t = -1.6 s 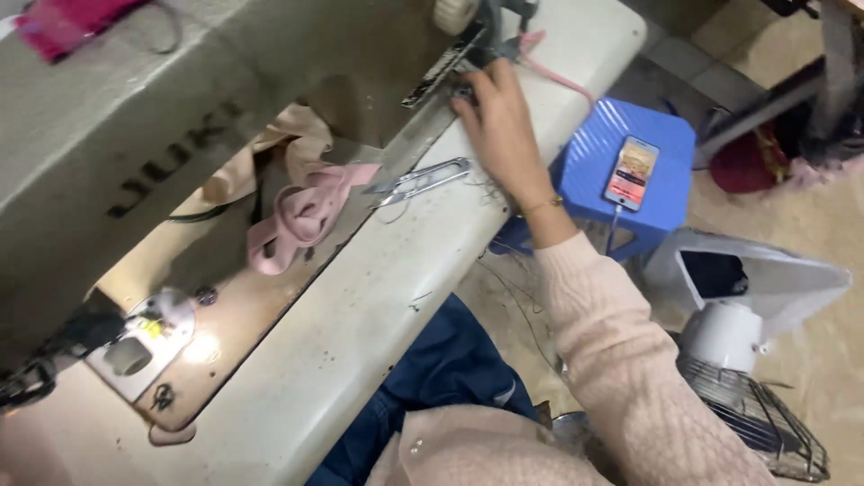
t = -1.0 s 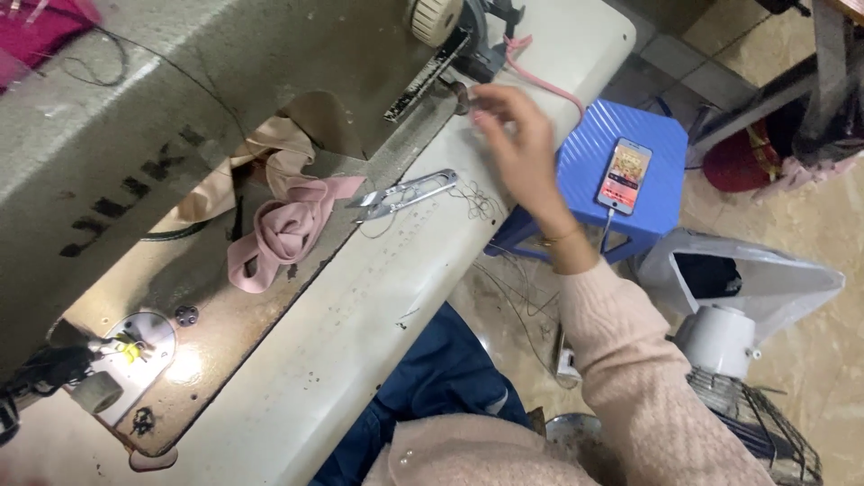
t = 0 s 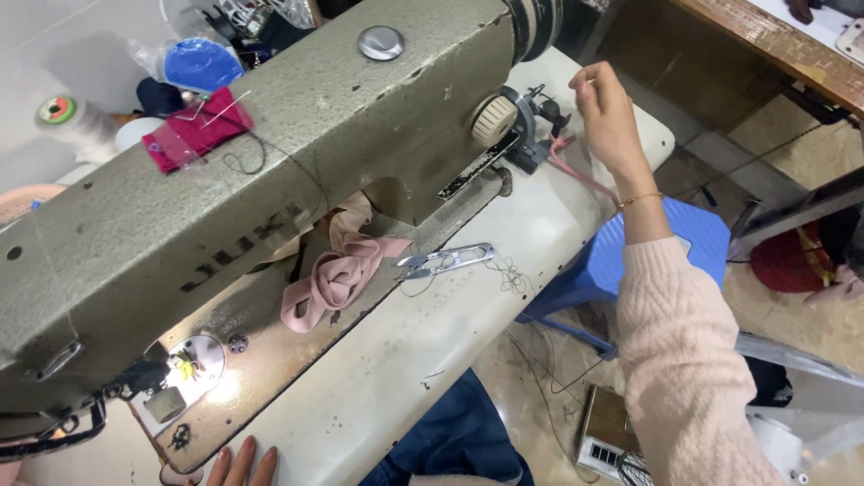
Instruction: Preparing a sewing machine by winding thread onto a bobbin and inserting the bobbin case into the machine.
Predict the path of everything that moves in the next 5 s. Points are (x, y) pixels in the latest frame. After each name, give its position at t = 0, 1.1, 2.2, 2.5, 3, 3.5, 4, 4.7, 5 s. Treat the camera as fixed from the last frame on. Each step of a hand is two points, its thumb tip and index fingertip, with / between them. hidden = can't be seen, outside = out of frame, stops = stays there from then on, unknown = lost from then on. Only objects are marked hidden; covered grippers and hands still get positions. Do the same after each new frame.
small metal bobbin: hidden (464, 301) (392, 301) (386, 301) (396, 294) (395, 299) (465, 198) (541, 87) (538, 87)
right hand: (583, 85)/(574, 92) (430, 310)/(429, 313) (398, 299)/(394, 281) (409, 288)/(391, 284) (397, 306)/(407, 277) (400, 306)/(401, 280) (476, 225)/(476, 219) (545, 79)/(547, 76) (544, 82)/(548, 79)

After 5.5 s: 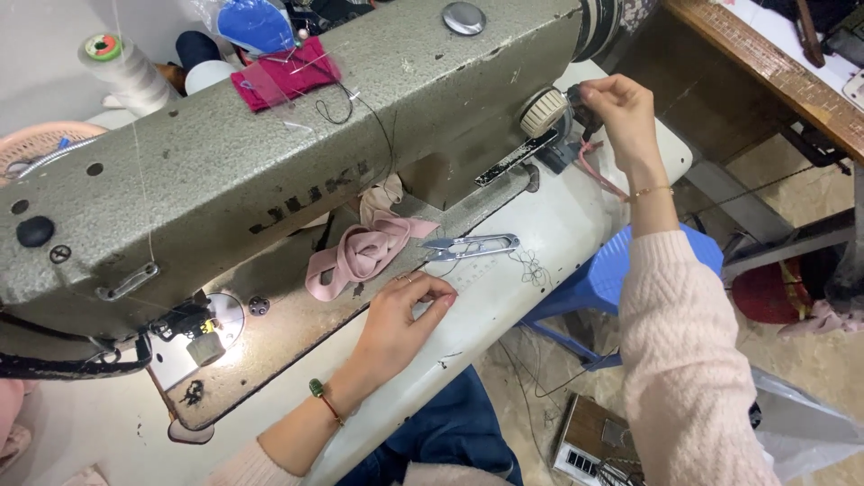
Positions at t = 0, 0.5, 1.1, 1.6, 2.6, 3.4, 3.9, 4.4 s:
small metal bobbin: (576, 94) (576, 92) (583, 113) hidden hidden hidden hidden hidden
right hand: (581, 91)/(582, 86) (575, 116)/(591, 94) (584, 120)/(593, 103) (573, 106)/(578, 101) (575, 100)/(580, 105) (564, 93)/(559, 89) (597, 92)/(582, 98) (599, 89)/(591, 92)

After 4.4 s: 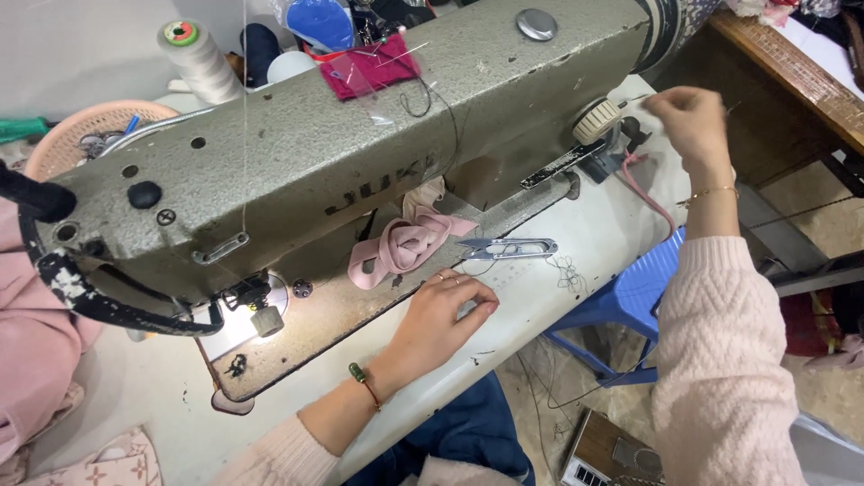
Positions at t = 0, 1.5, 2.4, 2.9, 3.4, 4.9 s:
small metal bobbin: hidden (489, 255) (481, 277) (485, 268) (469, 259) (629, 95)
left hand: (494, 304)/(493, 308) (478, 277)/(484, 262) (475, 277)/(483, 259) (477, 279)/(483, 263) (469, 278)/(461, 249) (482, 295)/(480, 283)
right hand: (648, 102)/(640, 104) (513, 259)/(490, 251) (497, 276)/(479, 266) (495, 271)/(487, 242) (481, 271)/(481, 244) (637, 95)/(640, 88)

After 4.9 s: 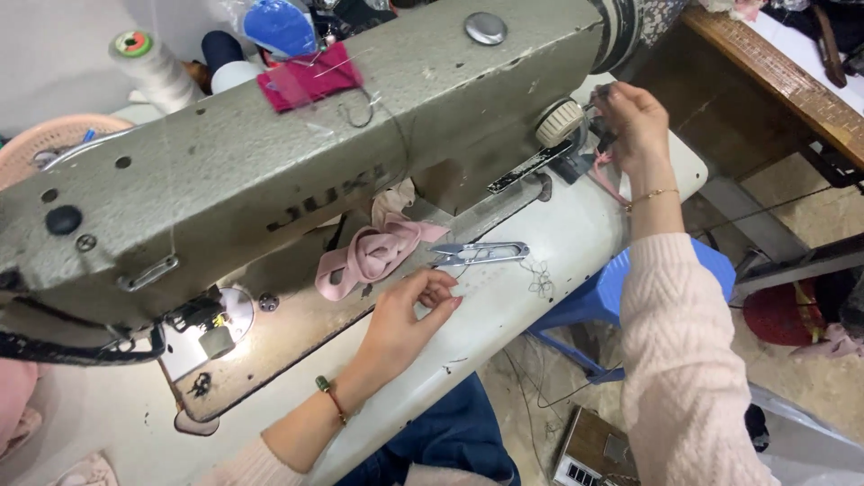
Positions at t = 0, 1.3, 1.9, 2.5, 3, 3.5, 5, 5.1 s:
small metal bobbin: (602, 93) (594, 102) (593, 103) (595, 103) (593, 105) (598, 102) (625, 95) (630, 105)
left hand: (456, 301)/(455, 289) (459, 299)/(461, 299) (459, 299)/(462, 302) (459, 301)/(462, 302) (460, 302)/(463, 303) (461, 303)/(462, 304) (461, 303)/(463, 303) (461, 299)/(464, 289)
right hand: (609, 92)/(612, 85) (601, 100)/(604, 100) (600, 102)/(605, 102) (602, 103)/(608, 104) (600, 103)/(605, 104) (607, 98)/(608, 98) (632, 77)/(616, 88) (638, 88)/(618, 101)

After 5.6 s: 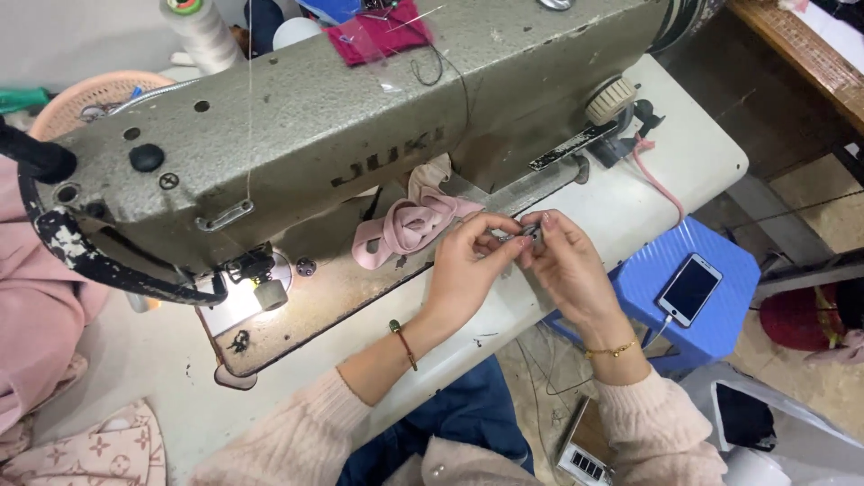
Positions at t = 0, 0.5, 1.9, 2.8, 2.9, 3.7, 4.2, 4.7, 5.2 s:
small metal bobbin: (532, 232) (526, 233) (533, 241) (643, 84) (642, 83) (635, 88) (636, 89) (637, 91) (664, 87)
left hand: (526, 243)/(519, 231) (525, 247)/(520, 229) (530, 249)/(532, 233) (548, 262)/(554, 245) (549, 261)/(554, 247) (548, 260)/(554, 251) stops
right hand: (545, 218)/(520, 219) (530, 232)/(522, 222) (543, 241)/(534, 225) (650, 83)/(648, 81) (649, 83)/(648, 83) (643, 86)/(640, 87) (644, 88)/(644, 88) (645, 89)/(642, 79) (671, 83)/(664, 71)

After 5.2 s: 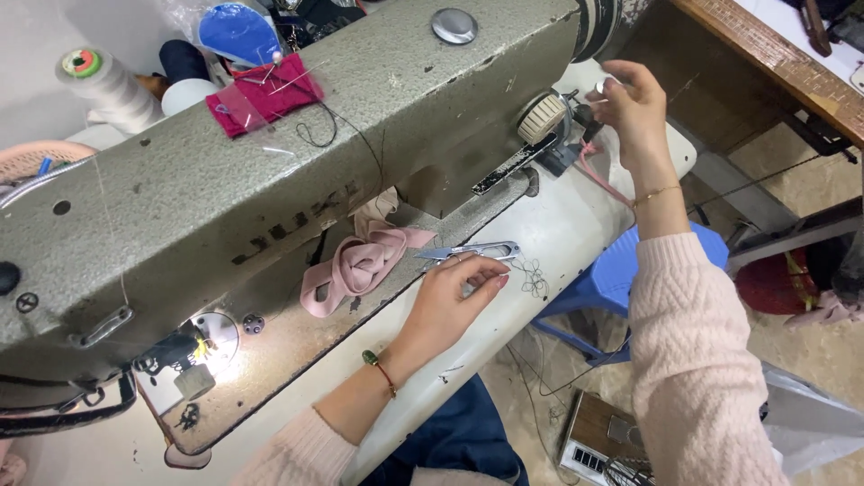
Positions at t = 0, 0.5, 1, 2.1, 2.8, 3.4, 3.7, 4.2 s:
small metal bobbin: (602, 88) (561, 161) (504, 261) (474, 245) stops
left hand: (502, 279)/(507, 274) (499, 282)/(506, 278) (491, 261)/(483, 223) (462, 249)/(466, 244) (481, 249)/(481, 233) (470, 242)/(472, 226) (472, 242)/(477, 231) (467, 242)/(476, 235)
right hand: (608, 84)/(599, 73) (594, 84)/(593, 96) (519, 238)/(514, 246) (491, 248)/(476, 226) (486, 244)/(488, 233) (477, 249)/(483, 227) (475, 252)/(473, 244) (486, 250)/(489, 225)

